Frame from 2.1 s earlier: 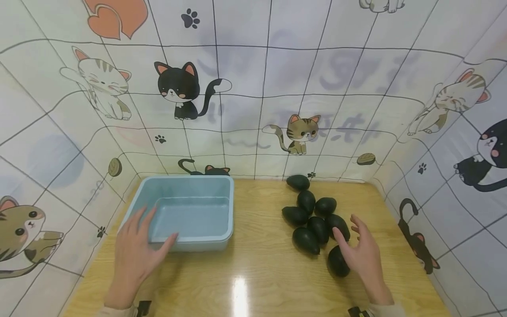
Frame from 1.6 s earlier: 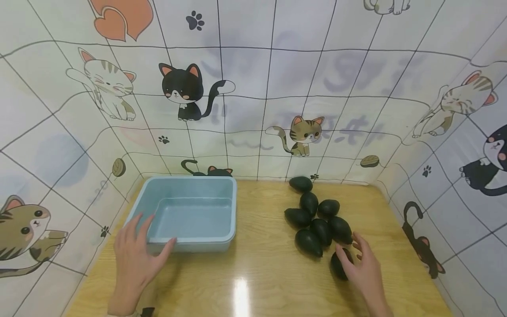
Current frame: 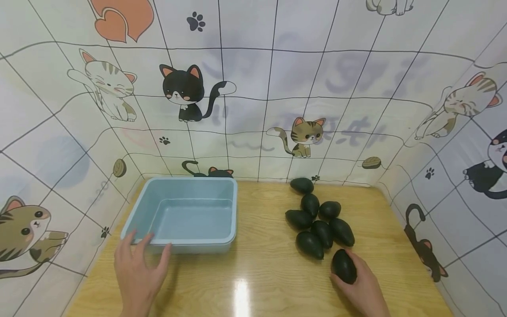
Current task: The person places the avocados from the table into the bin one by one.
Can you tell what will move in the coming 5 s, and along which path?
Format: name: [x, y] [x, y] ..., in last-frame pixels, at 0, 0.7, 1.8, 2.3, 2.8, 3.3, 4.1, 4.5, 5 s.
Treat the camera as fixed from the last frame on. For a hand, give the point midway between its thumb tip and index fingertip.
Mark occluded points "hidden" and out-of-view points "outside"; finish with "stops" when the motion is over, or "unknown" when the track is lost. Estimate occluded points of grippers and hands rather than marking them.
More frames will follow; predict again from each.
dark green avocado: [345, 266] [344, 265] [347, 253] [343, 244] [336, 237] [329, 231] [322, 226] [321, 225] [315, 223]
right hand: [341, 262] [341, 260] [344, 249] [342, 240] [335, 233] [329, 228] [320, 223] [317, 222] [312, 220]

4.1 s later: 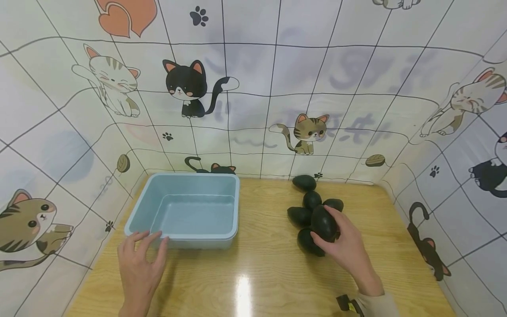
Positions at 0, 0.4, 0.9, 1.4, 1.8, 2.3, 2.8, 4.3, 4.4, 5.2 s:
dark green avocado: [324, 224] [323, 223] [318, 221] [312, 219] [305, 217] [295, 217] [287, 215] [247, 220] [244, 220] [226, 218]
right hand: [322, 221] [319, 219] [314, 217] [308, 214] [302, 213] [295, 211] [286, 211] [249, 213] [247, 213] [234, 209]

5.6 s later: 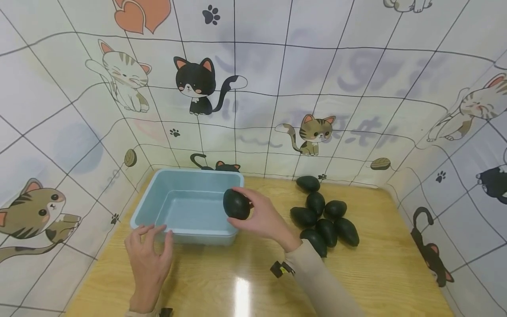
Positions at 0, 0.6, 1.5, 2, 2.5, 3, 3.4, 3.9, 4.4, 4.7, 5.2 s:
dark green avocado: [236, 204] [227, 201] [216, 201] [215, 202] [183, 200] stops
right hand: [232, 204] [223, 202] [212, 202] [211, 203] [215, 202] [223, 199] [229, 199] [233, 199] [241, 196] [242, 195] [247, 195]

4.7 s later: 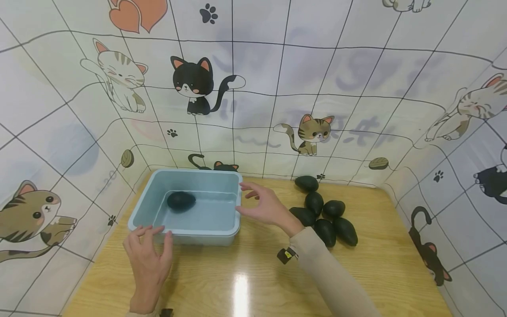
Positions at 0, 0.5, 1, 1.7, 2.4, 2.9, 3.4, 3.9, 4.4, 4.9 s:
right hand: [241, 196] [245, 196] [251, 196] [256, 200] [263, 201] [270, 203] [278, 204] [288, 205] [300, 203] [304, 207]

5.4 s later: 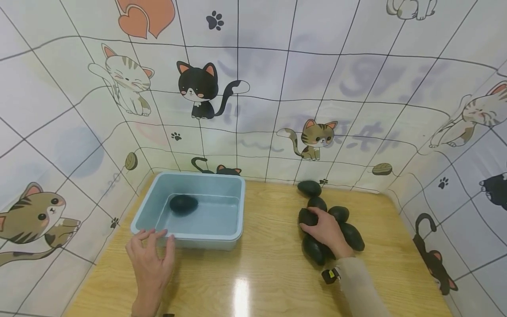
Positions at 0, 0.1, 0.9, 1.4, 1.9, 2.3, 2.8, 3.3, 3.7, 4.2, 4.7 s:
dark green avocado: [308, 218] [309, 218] [308, 220] [309, 217] [310, 214] [311, 213] [311, 212] [312, 211] [312, 209] [309, 207] [304, 205]
right hand: [308, 216] [308, 217] [308, 219] [309, 216] [310, 214] [312, 213] [312, 210] [312, 209] [311, 208] [308, 205] [303, 205]

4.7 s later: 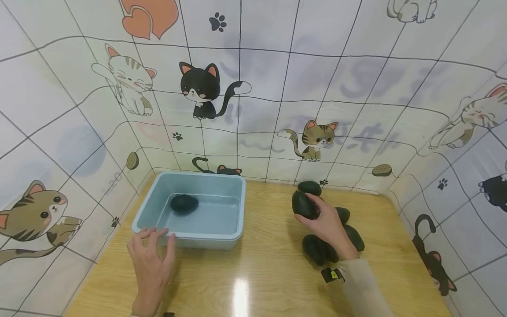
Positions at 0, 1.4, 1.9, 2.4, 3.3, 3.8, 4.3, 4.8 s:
dark green avocado: [305, 205] [294, 203] [289, 201] [285, 201] [277, 198] [271, 198] [265, 198] [258, 200]
right hand: [304, 205] [293, 203] [288, 201] [285, 201] [277, 198] [270, 198] [264, 197] [256, 199]

